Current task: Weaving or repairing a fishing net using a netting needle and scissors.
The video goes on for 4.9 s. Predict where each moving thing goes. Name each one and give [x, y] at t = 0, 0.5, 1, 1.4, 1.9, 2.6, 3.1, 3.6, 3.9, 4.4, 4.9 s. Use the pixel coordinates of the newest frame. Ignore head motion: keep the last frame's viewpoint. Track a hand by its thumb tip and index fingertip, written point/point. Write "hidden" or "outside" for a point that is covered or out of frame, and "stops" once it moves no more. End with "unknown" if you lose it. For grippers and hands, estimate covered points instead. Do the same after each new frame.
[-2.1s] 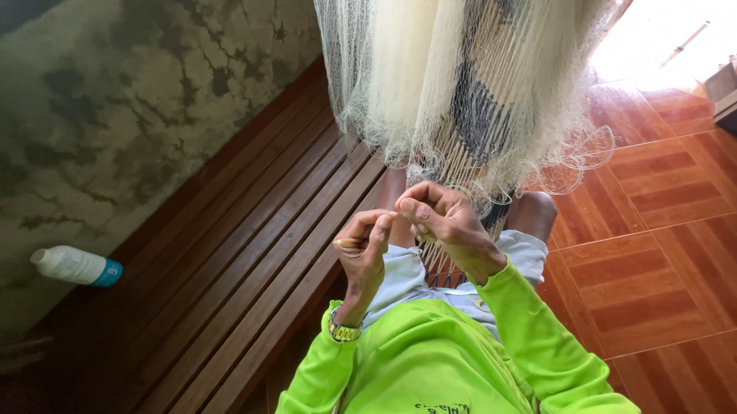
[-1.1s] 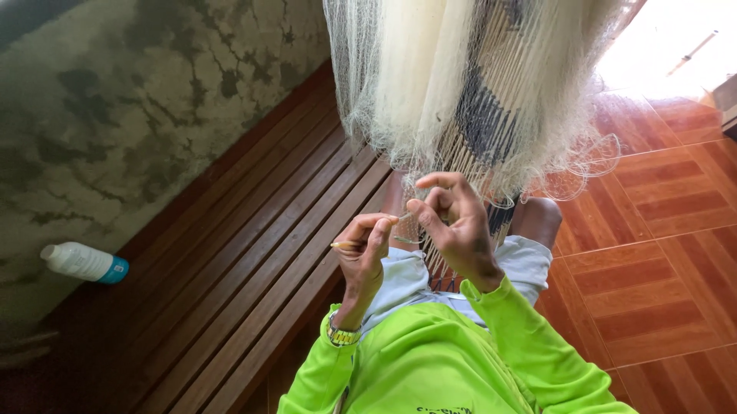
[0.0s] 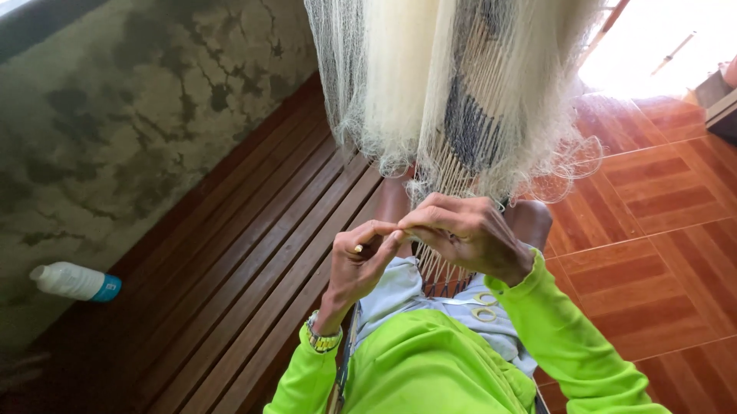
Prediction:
wooden netting needle: [364, 245] [365, 269] [346, 255] [344, 245] [354, 248] [361, 285] [383, 304] [433, 279] [473, 265] [475, 274] [473, 280]
left hand: [403, 234]/[407, 235] [399, 237]/[402, 233] [384, 229]/[390, 229] [386, 230]/[396, 233] [396, 233]/[401, 235] [399, 267]/[408, 261] [408, 295]/[424, 286] [440, 291]/[418, 228] [417, 275]/[399, 228] [388, 188]/[425, 200] [423, 228]/[423, 230]
right hand: [407, 227]/[396, 225] [405, 234]/[400, 230] [398, 213]/[381, 202] [402, 230]/[375, 217] [405, 234]/[394, 232] [423, 207]/[418, 204] [441, 183]/[438, 183] [427, 281]/[424, 277] [490, 243]/[474, 253] [470, 262]/[450, 272] [480, 245]/[446, 239]

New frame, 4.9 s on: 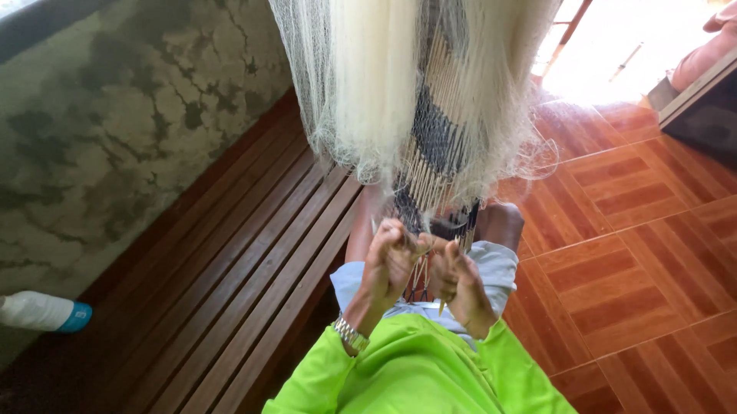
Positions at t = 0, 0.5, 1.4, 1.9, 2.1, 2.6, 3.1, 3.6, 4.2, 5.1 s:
wooden netting needle: [449, 276] [483, 287] [525, 278] [519, 277] [468, 286] [494, 267] [509, 257] [507, 256] [505, 251] [578, 299]
left hand: [399, 229]/[399, 231] [359, 213]/[384, 210] [313, 211]/[346, 197] [361, 232]/[382, 238] [370, 242]/[390, 254] [372, 228]/[382, 207] [384, 216]/[417, 208] [375, 212]/[384, 210] [393, 212]/[399, 214] [381, 216]/[383, 221]
right hand: [453, 241]/[422, 238] [480, 257]/[475, 262] [522, 247]/[516, 254] [536, 244]/[501, 239] [468, 250]/[430, 260] [488, 234]/[480, 231] [505, 225]/[494, 223] [504, 223]/[491, 231] [495, 221]/[486, 222] [553, 295]/[540, 315]

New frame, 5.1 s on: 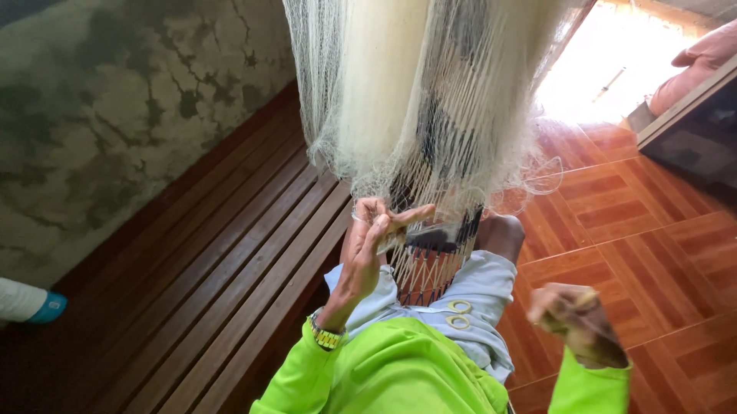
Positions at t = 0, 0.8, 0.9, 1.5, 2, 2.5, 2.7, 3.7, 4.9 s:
wooden netting needle: [572, 306] [622, 329] [633, 338] [644, 339] [643, 299] [578, 280] [554, 262] [603, 293] [568, 284]
white fishing net: [417, 117] [414, 118] [415, 115] [444, 111] [510, 99] [473, 108] [467, 116] [421, 125] [410, 118]
left hand: [387, 216]/[389, 222] [397, 216]/[382, 223] [400, 217]/[385, 223] [335, 275]/[363, 274] [425, 265]/[414, 272] [429, 245]/[430, 252] [425, 242]/[429, 245] [381, 226]/[381, 222] [390, 213]/[394, 215]
right hand: [549, 302]/[534, 321] [618, 317]/[591, 306] [631, 327]/[604, 327] [668, 329]/[592, 268] [624, 264]/[563, 221] [540, 251]/[524, 221] [521, 248]/[518, 247] [603, 268]/[567, 260] [625, 248]/[606, 276]

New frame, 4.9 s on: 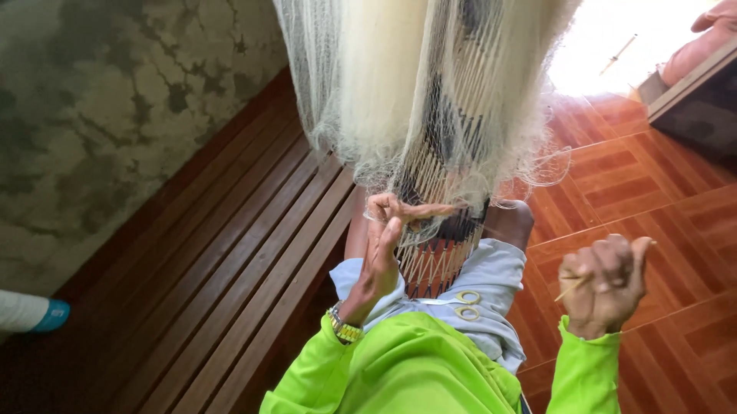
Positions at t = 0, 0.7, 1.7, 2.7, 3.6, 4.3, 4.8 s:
wooden netting needle: [585, 279] [505, 208] [499, 217] [489, 214] [556, 266] [580, 299] [512, 318]
white fishing net: [417, 113] [418, 91] [415, 100] [414, 100] [410, 127] [424, 132] [434, 134]
left hand: [398, 217]/[402, 216] [421, 214]/[432, 213] [416, 191]/[424, 192] [388, 187]/[398, 204] [374, 205]/[385, 213] [398, 214]/[381, 222] [423, 223]/[391, 218]
right hand: [647, 241]/[626, 270] [477, 207]/[470, 198] [474, 199]/[470, 200] [458, 195]/[451, 200] [571, 237]/[538, 255] [585, 263]/[564, 279] [486, 324]/[501, 331]

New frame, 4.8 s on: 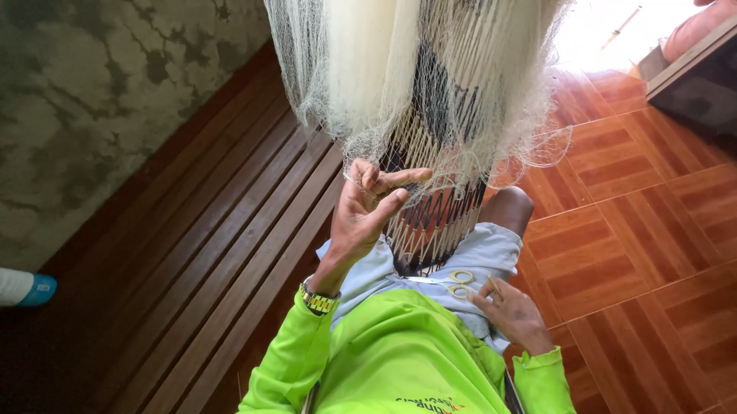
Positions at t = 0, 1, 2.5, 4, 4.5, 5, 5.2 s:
wooden netting needle: [496, 290] [572, 272] [414, 314] [359, 288] stops
yellow-handled scissors: [447, 282] [447, 282] [447, 282] [441, 283] [461, 288] [512, 290] [501, 264]
white fishing net: [415, 99] [402, 88] [399, 104] [396, 129] [392, 115] [386, 110] [389, 109]
left hand: [403, 192]/[371, 187] [398, 190]/[368, 194] [411, 201]/[380, 192] [408, 192]/[381, 193] [405, 191]/[382, 199] [402, 201]/[374, 207] [406, 202]/[380, 209]
right hand: [471, 296]/[485, 302] [596, 259]/[572, 259] [422, 313]/[413, 308] [444, 288]/[442, 282] [463, 297]/[456, 278] [508, 307]/[511, 283] [496, 286]/[512, 251]

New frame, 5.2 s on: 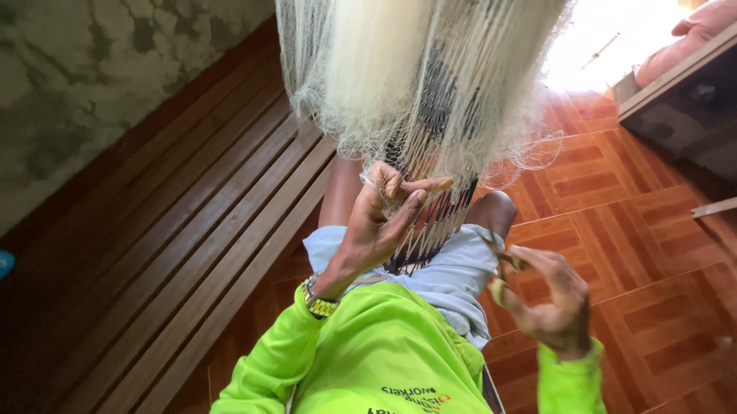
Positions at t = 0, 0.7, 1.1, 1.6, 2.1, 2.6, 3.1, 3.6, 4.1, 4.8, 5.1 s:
yellow-handled scissors: [501, 263] [453, 211] [448, 203] [461, 220] [455, 223] [454, 219] [450, 213] [448, 211] [444, 221] [447, 222] [453, 224]
white fishing net: [415, 98] [422, 77] [418, 79] [419, 78] [421, 71] [418, 72] [420, 75] stops
left hand: [422, 194]/[395, 198] [434, 193]/[411, 199] [428, 192]/[405, 197] [415, 180]/[391, 185] [396, 178]/[376, 186] [400, 179]/[381, 186] [400, 180]/[380, 187] [402, 181]/[383, 188] [396, 167]/[379, 177] [415, 176]/[395, 184] [414, 177]/[394, 183]
right hand: [497, 284]/[516, 250] [452, 231]/[470, 204] [449, 221]/[464, 197] [455, 240]/[461, 210] [472, 256]/[453, 220] [465, 252]/[450, 217] [458, 241]/[448, 209] [457, 242]/[447, 211] [464, 249]/[432, 231] [468, 244]/[434, 230] [475, 249]/[441, 235]

